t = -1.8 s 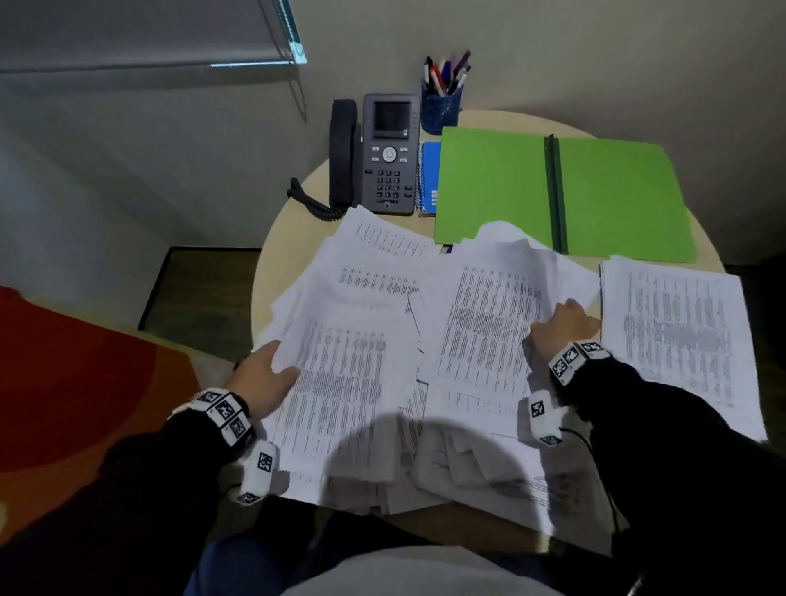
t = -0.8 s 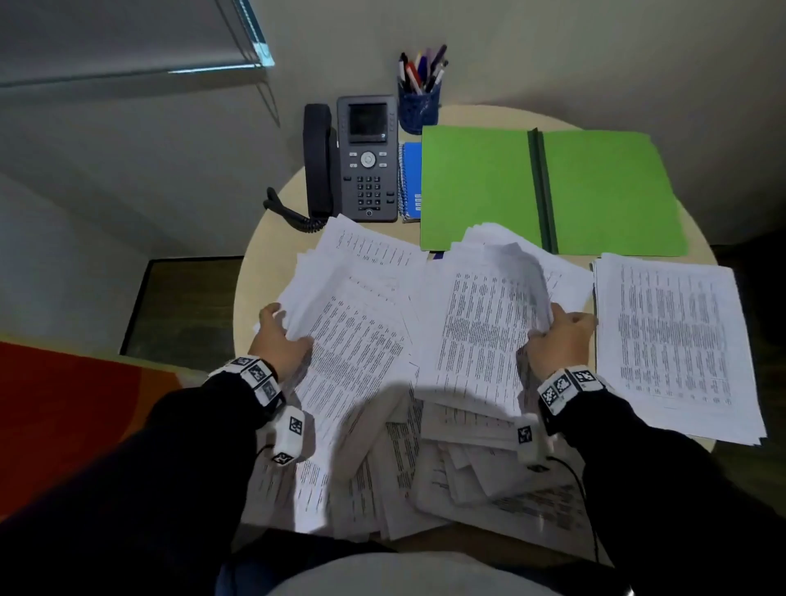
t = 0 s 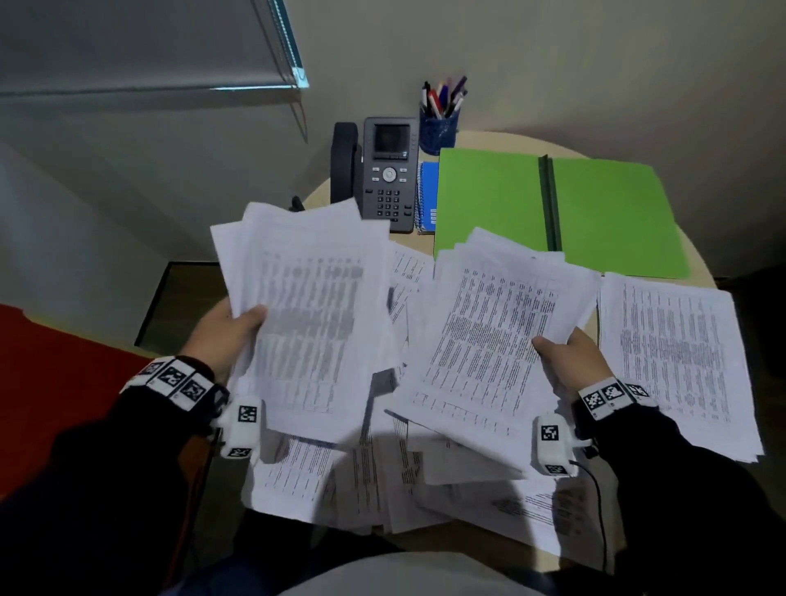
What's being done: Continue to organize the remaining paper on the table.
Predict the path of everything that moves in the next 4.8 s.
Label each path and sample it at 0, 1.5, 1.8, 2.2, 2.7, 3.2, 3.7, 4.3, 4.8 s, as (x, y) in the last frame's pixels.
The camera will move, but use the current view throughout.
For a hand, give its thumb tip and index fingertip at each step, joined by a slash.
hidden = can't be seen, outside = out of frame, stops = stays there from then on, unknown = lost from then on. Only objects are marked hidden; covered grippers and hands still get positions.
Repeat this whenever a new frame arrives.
stack of printed papers: (307, 320) (441, 257) (440, 297) (442, 279) (432, 315) (442, 294) (437, 343) (448, 276) (447, 338)
left hand: (266, 305)/(270, 296) (370, 294)/(372, 281) (389, 316)/(365, 291) (366, 300)/(333, 268) (381, 310)/(352, 277) (383, 294)/(375, 276) (381, 339)/(369, 316) (381, 305)/(365, 274) (388, 333)/(386, 326)
right hand: (536, 338)/(538, 342) (517, 305)/(522, 285) (489, 324)/(504, 327) (498, 320)/(502, 303) (486, 325)/(502, 297) (500, 317)/(502, 286) (497, 356)/(502, 339) (518, 307)/(523, 288) (501, 346)/(508, 324)

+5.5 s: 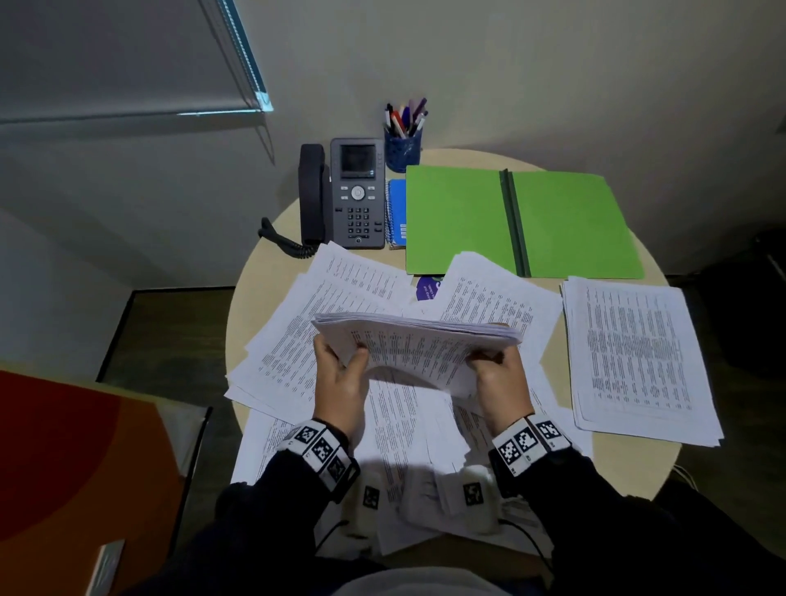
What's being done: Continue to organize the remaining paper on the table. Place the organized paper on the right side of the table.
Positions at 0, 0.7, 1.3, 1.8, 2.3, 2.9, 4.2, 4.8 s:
stack of printed papers: (418, 348) (542, 336) (626, 357) (623, 356) (635, 357) stops
stack of printed papers: (295, 342) (295, 342) (295, 342) (295, 342) (295, 342) (327, 349) (343, 362) (342, 363)
bunch of printed sheets: (494, 305) (494, 305) (494, 305) (494, 305) (494, 305) (474, 336) (467, 343) (473, 347)
left hand: (364, 349)/(349, 328) (504, 308)/(485, 296) (596, 347)/(567, 337) (590, 343)/(565, 335) (450, 329)/(451, 327) (301, 348)/(264, 329) (310, 339)/(288, 334) (309, 335)/(284, 326)
right hand: (472, 362)/(472, 341) (598, 337)/(596, 316) (684, 364)/(690, 353) (684, 370)/(678, 346) (567, 346)/(570, 343) (495, 347)/(527, 338) (504, 352)/(518, 342) (510, 349)/(529, 311)

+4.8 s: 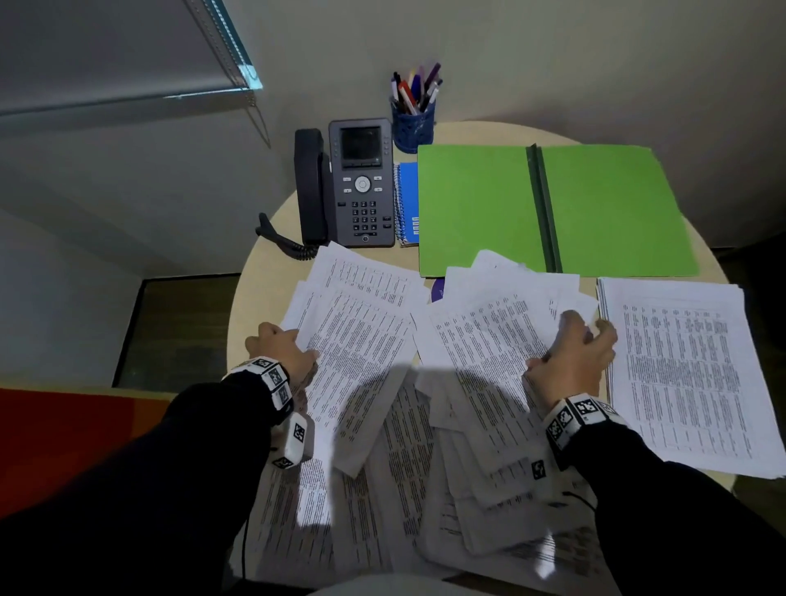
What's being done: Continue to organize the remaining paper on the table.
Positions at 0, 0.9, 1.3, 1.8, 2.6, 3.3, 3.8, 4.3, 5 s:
stack of printed papers: (354, 369) (353, 352) (344, 361) (353, 358) (354, 358) (354, 368) (355, 360) (355, 363) (358, 356)
bunch of printed sheets: (497, 369) (486, 371) (481, 373) (496, 376) (489, 380) (484, 384) stops
left hand: (315, 349)/(289, 337) (310, 332)/(309, 329) (302, 353)/(297, 343) (318, 345)/(311, 344) (326, 331)/(303, 330) (318, 343)/(303, 329) (319, 339)/(306, 333) (317, 338)/(307, 338) (313, 331)/(304, 328)
right hand: (539, 365)/(562, 323) (527, 365)/(541, 355) (529, 367)/(534, 350) (543, 365)/(588, 323) (546, 373)/(561, 331) (535, 370)/(548, 325) (538, 369)/(532, 329) (540, 368)/(531, 328) (534, 372)/(539, 350)

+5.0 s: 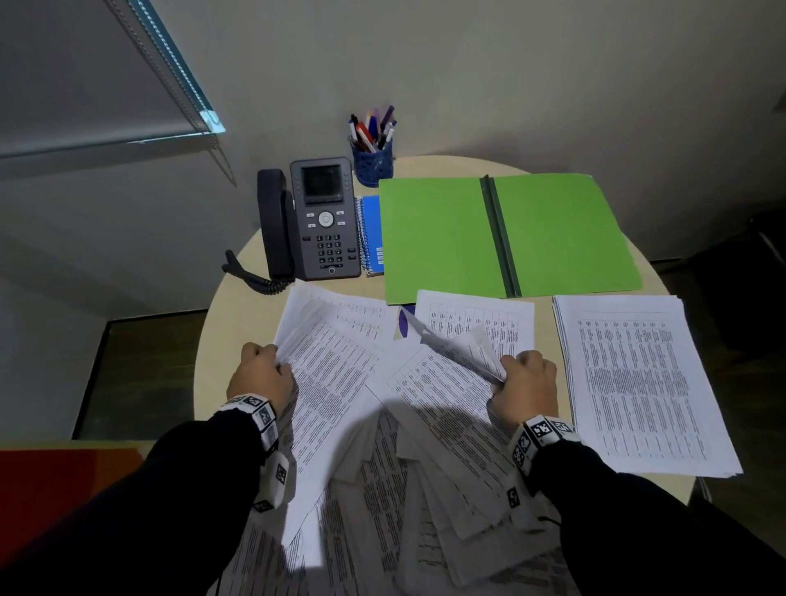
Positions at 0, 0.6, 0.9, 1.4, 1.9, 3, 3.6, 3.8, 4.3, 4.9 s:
stack of printed papers: (329, 387) (330, 390) (331, 389) (331, 385) (325, 384) (349, 381) (349, 381) (347, 381) (343, 379) (339, 378)
bunch of printed sheets: (452, 406) (453, 411) (454, 411) (457, 400) (462, 385) (480, 374) (473, 379) (473, 379) (467, 385) (450, 426)
left hand: (282, 366)/(273, 363) (285, 369)/(279, 332) (283, 368)/(279, 356) (280, 376)/(275, 373) (277, 367)/(278, 367) (308, 365)/(296, 365) (304, 367)/(295, 361) (304, 363)/(288, 360) (301, 360)/(281, 357) (294, 366)/(288, 364)
right hand: (500, 391)/(504, 369) (502, 399)/(497, 370) (503, 400)/(496, 366) (500, 389)/(518, 359) (500, 389)/(537, 367) (519, 379)/(525, 357) (508, 378)/(514, 356) (507, 379)/(513, 355) (505, 383)/(510, 366) (501, 423)/(506, 400)

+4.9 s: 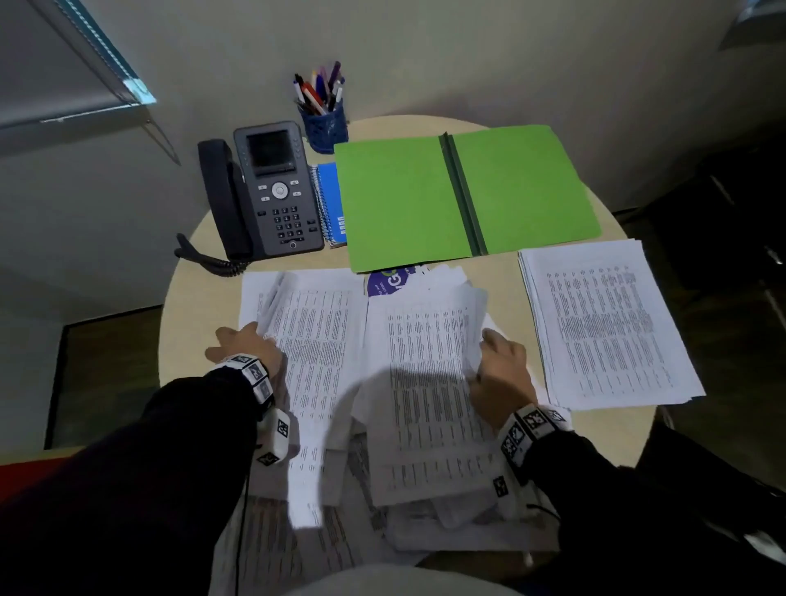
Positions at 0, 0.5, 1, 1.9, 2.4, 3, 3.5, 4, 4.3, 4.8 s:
stack of printed papers: (313, 354) (311, 353) (310, 350) (382, 372) (369, 342) (375, 375) (387, 358) (403, 358) (401, 352) (400, 365)
left hand: (265, 346)/(258, 345) (263, 353)/(257, 347) (261, 337)/(251, 332) (325, 352)/(299, 344) (280, 354)/(157, 326) (315, 368)/(282, 348) (338, 371)/(306, 354) (345, 385)/(329, 365) (343, 374)/(331, 356) (344, 386)/(338, 369)
right hand: (476, 378)/(480, 356) (475, 381)/(487, 347) (486, 364)/(491, 309) (437, 355)/(426, 329) (458, 339)/(452, 314) (437, 361)/(441, 327) (445, 366)/(448, 335) (460, 382)/(456, 357) (449, 364)/(455, 334) (452, 374)/(453, 341)

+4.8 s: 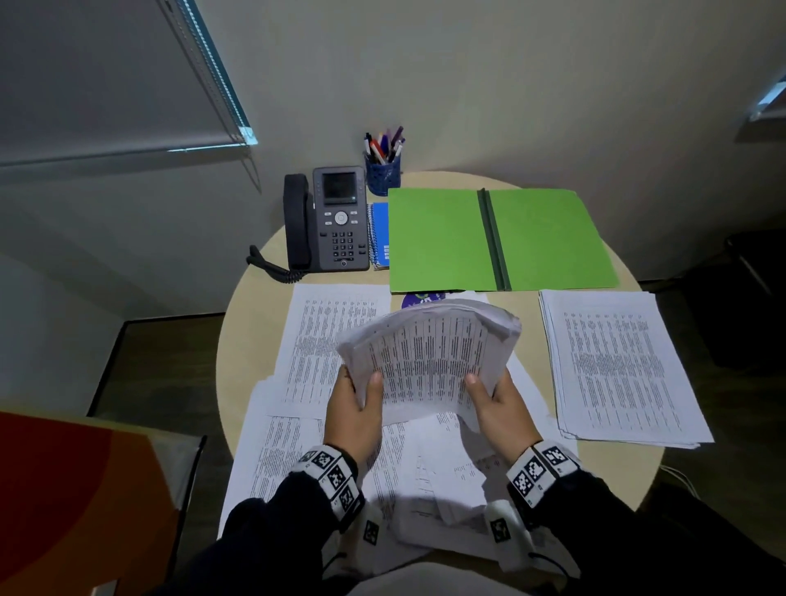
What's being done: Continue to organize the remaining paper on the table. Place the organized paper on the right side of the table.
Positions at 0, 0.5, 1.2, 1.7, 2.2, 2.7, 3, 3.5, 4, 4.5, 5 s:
stack of printed papers: (426, 359) (429, 347) (449, 379) (587, 350) (616, 354) stops
loose printed sheets: (317, 344) (317, 344) (317, 344) (317, 344) (317, 344) (317, 344) (317, 344) (349, 337) (338, 328) (344, 330) (350, 329)
loose printed sheets: hidden hidden hidden (438, 349) (438, 349) (438, 349) (438, 349) (453, 367) (452, 370) (449, 376) (437, 392)
left hand: (377, 371)/(372, 358) (377, 368)/(382, 369) (399, 382)/(376, 364) (542, 350)/(523, 343) (574, 356)/(549, 354) (569, 359)/(544, 358) (530, 347)/(528, 344) (314, 358)/(284, 359) (313, 349)/(279, 343) (310, 347)/(292, 346) (322, 350)/(298, 344)
right hand: (470, 373)/(473, 347) (469, 372)/(470, 354) (495, 391)/(490, 375) (650, 361)/(647, 344) (674, 379)/(673, 366) (657, 386)/(650, 359) (638, 361)/(656, 336) (465, 375)/(501, 342) (462, 377)/(495, 350) (494, 373)/(495, 355) (478, 381)/(484, 368)

